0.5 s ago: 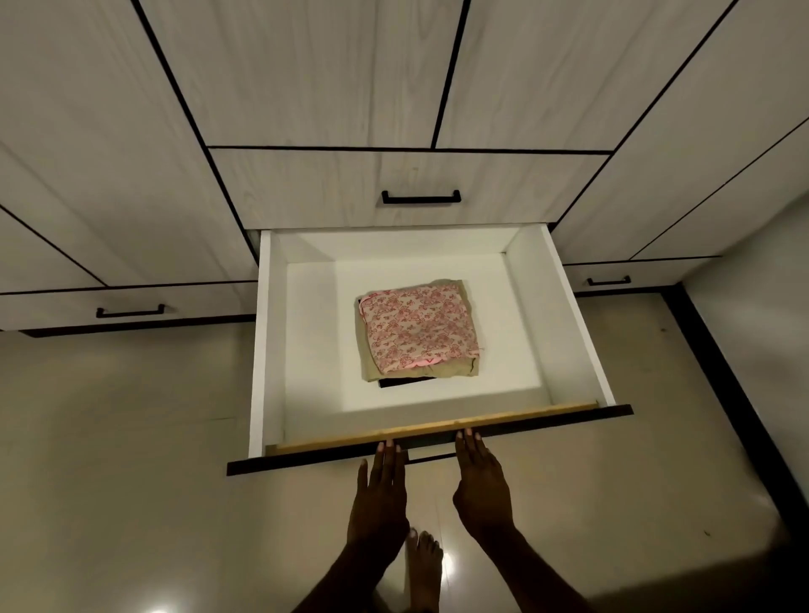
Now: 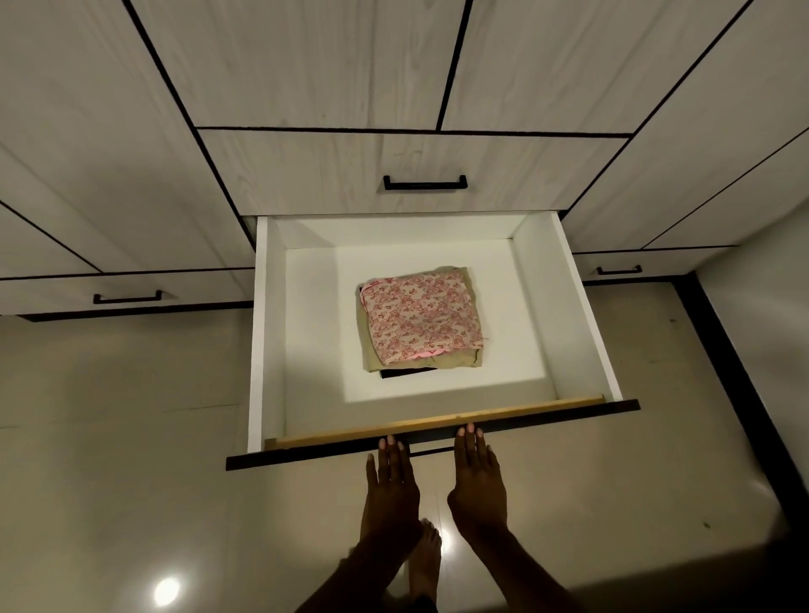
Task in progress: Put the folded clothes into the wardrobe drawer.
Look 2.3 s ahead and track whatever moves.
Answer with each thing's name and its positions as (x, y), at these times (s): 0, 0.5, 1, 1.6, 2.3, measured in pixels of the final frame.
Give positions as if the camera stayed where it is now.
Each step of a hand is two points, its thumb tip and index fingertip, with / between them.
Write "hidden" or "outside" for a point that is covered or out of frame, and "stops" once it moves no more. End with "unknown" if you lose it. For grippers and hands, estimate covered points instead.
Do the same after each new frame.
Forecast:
white wardrobe drawer with black handle: (430, 346) (424, 308) (413, 250) (407, 227) (403, 229)
left hand: (425, 575)/(396, 467) (404, 484)/(385, 414) (403, 324)/(380, 272) (393, 244)/(369, 216) (414, 252)/(375, 219)
right hand: (462, 507)/(459, 446) (449, 441)/(448, 380) (438, 320)/(435, 273) (415, 260)/(423, 220) (417, 257)/(426, 218)

